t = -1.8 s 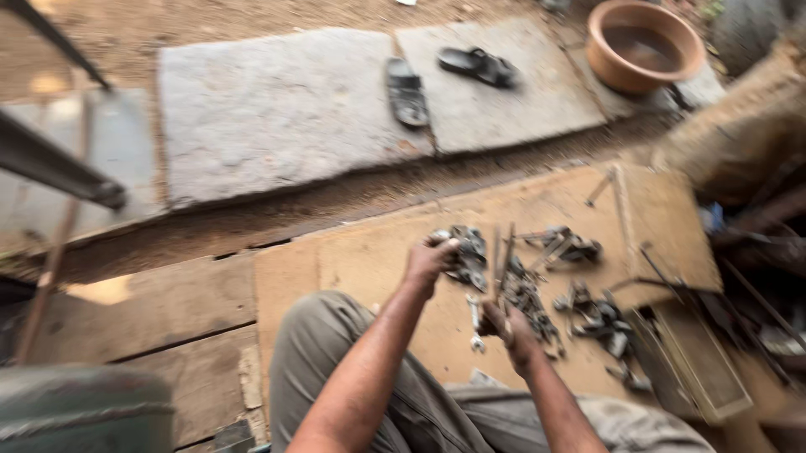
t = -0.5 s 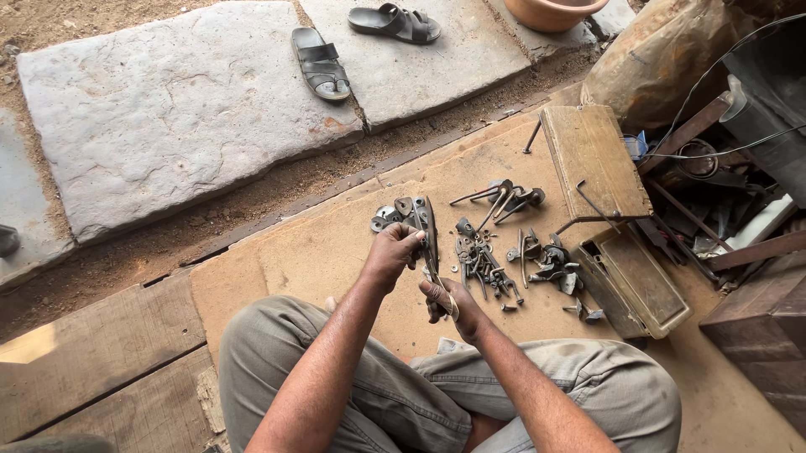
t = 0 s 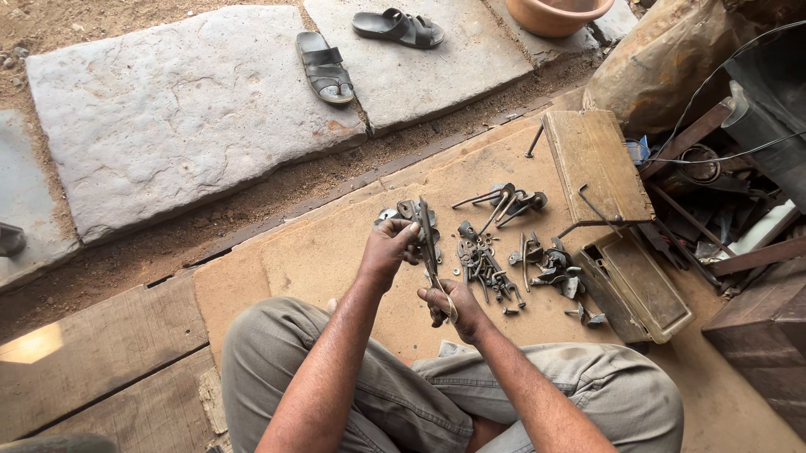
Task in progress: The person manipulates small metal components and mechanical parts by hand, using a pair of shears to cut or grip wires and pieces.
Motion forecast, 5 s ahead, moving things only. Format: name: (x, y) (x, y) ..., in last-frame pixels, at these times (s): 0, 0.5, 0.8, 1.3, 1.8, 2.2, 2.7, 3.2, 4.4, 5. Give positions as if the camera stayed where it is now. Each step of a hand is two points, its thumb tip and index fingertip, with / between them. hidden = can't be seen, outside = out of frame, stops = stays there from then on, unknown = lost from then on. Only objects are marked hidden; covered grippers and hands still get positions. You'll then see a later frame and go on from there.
small grey metal washer: (417, 229) (431, 240) (429, 243) (414, 230) (420, 240) (415, 230) (418, 236) (414, 237) (423, 249) hidden
left hand: (415, 227)/(415, 231) (429, 238)/(431, 247) (430, 240)/(429, 251) (413, 228)/(418, 241) (421, 237)/(421, 250) (414, 226)/(414, 240) (417, 233)/(416, 245) (413, 235)/(413, 245) (425, 248)/(422, 246) (411, 242)/(413, 236)
right hand: (422, 290)/(430, 301) (432, 286)/(433, 306) (438, 286)/(440, 306) (422, 294)/(427, 300) (423, 289)/(429, 302) (424, 296)/(431, 301) (415, 290)/(422, 303) (420, 293)/(431, 305) (420, 278)/(421, 297) (415, 288)/(429, 300)

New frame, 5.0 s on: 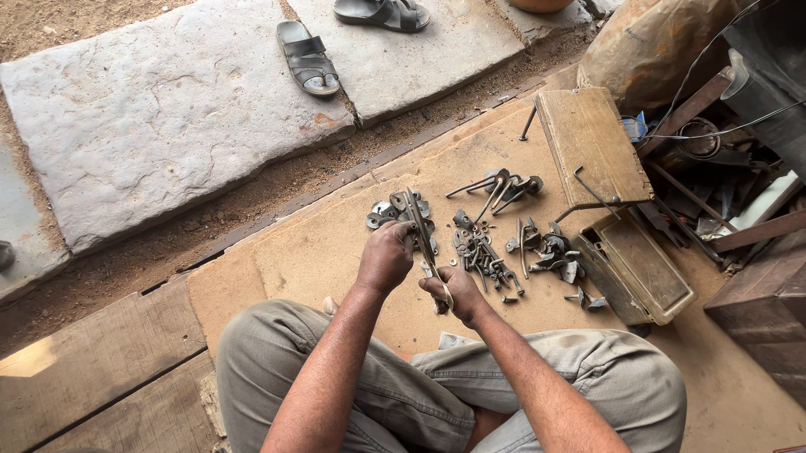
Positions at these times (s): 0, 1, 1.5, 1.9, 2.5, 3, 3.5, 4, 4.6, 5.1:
brass-handled metal shears: (427, 252) (427, 256) (424, 262) (425, 258) (424, 255) (501, 226) (559, 223) (621, 201) (615, 207) (500, 261)
left hand: (412, 235)/(413, 228) (415, 244)/(411, 244) (411, 240)/(408, 235) (419, 249)/(410, 249) (409, 238)/(408, 241) (410, 248)/(403, 246) (480, 273)/(467, 270) (546, 278)/(541, 268) (534, 254)/(535, 256) (434, 228)/(433, 228)
right hand: (419, 280)/(433, 291) (418, 277)/(428, 292) (416, 284)/(428, 294) (419, 277)/(426, 297) (417, 286)/(428, 294) (482, 246)/(493, 260) (551, 257)/(580, 268) (605, 248)/(630, 259) (598, 239)/(616, 254) (497, 293)/(522, 298)

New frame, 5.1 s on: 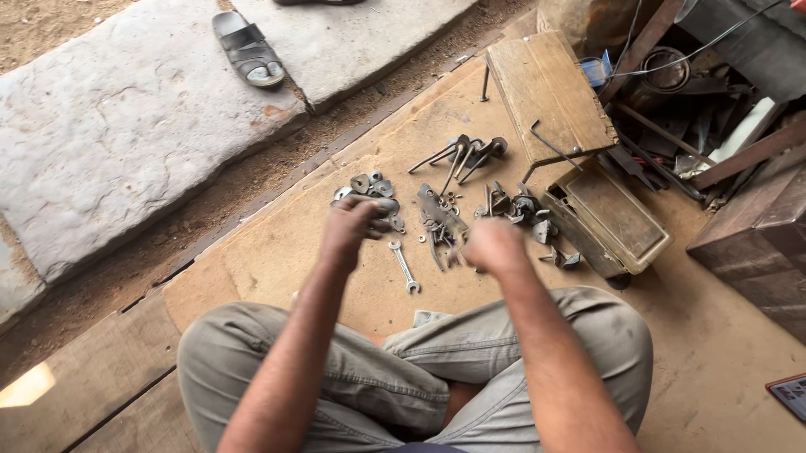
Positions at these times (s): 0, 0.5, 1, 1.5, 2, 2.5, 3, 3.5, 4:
brass-handled metal shears: (453, 226) (405, 268) stops
thin hooked metal rod: (552, 147) (552, 147) (540, 137) (523, 138) (418, 213) (408, 213) (411, 214) (408, 220) (411, 212)
left hand: (378, 203)/(378, 203) (355, 216)/(363, 206) (371, 210)/(370, 206) (371, 213)/(369, 208) (375, 243)/(381, 225) (385, 245)/(387, 232) (384, 246)/(386, 234) (387, 244)/(385, 239) (390, 243)/(387, 235)
right hand: (450, 260)/(477, 262) (432, 266)/(429, 258) (545, 150)/(549, 141) (523, 155)/(523, 149) (404, 211)/(397, 211) (400, 211)/(396, 206) (403, 209)/(400, 205) (395, 216)/(395, 213) (413, 196)/(412, 181)

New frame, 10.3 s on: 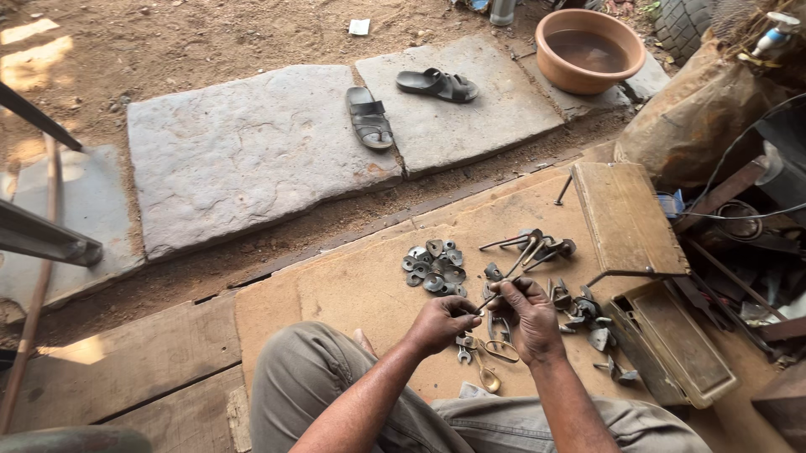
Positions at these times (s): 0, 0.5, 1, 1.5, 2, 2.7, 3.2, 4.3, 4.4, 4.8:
thin hooked metal rod: (499, 293) (494, 294) (496, 295) (496, 296) (513, 281) (491, 283) (560, 282) (631, 250) (627, 249) (628, 260)
small grey metal washer: (477, 313) (475, 312) (475, 312) (475, 311) (465, 310) (461, 312) (453, 307) (449, 297) stops
left hand: (479, 320)/(478, 315) (477, 320)/(474, 315) (476, 319)/(475, 317) (475, 316)/(474, 314) (469, 315)/(467, 306) (466, 318)/(464, 301) (454, 312)/(460, 297) (452, 301)/(447, 279) (453, 302)/(456, 287) (449, 298)/(446, 280)
right hand: (508, 287)/(505, 284) (507, 286)/(504, 283) (507, 286)/(505, 283) (510, 285)/(501, 279) (506, 287)/(500, 284) (484, 298)/(488, 300) (549, 286)/(555, 294) (632, 256)/(633, 253) (627, 257)/(627, 254) (577, 251)/(574, 250)

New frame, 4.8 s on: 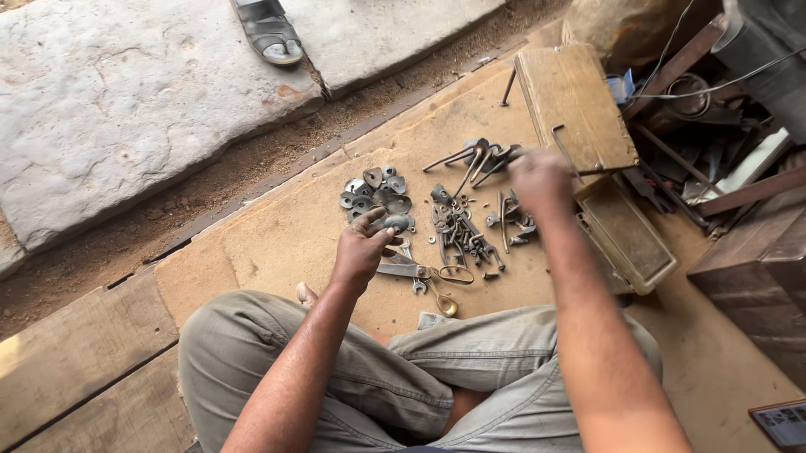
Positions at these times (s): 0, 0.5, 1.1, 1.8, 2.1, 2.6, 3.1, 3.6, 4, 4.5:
brass-handled metal shears: (423, 272) (427, 276) (427, 281) (441, 224) (421, 236) (404, 240) stops
small grey metal washer: (395, 224) (394, 221) (396, 218) (384, 210) (377, 197) (375, 200) (382, 201) (397, 206) stops
left hand: (391, 230)/(386, 211) (385, 224)/(391, 217) (389, 218)/(392, 214) (378, 212)/(382, 208) (371, 197)/(378, 192) (365, 201)/(376, 197) (373, 203)/(377, 199) (389, 206)/(389, 213) stops
right hand: (523, 157)/(520, 156) (452, 296)/(455, 282) (438, 305)/(453, 294) (433, 261)/(431, 250) (413, 270)/(418, 268) (405, 285)/(423, 280) (403, 265)/(404, 271) (408, 257)/(403, 274) (408, 257)/(407, 273) (397, 271)/(405, 273)

